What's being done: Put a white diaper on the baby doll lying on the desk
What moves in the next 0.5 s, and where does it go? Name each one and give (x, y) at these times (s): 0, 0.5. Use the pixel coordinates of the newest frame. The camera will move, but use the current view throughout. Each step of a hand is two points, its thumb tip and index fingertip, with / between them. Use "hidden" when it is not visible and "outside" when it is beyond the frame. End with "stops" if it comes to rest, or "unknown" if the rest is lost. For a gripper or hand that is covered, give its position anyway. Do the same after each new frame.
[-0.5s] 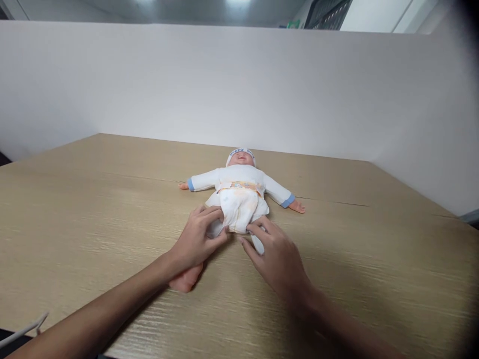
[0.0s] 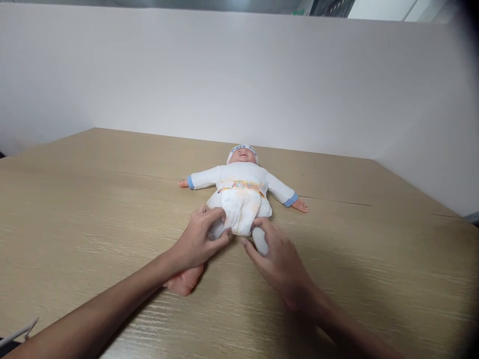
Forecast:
left hand: (230, 230)/(224, 232) (230, 230)/(220, 218)
right hand: (246, 239)/(250, 231) (253, 231)/(258, 235)

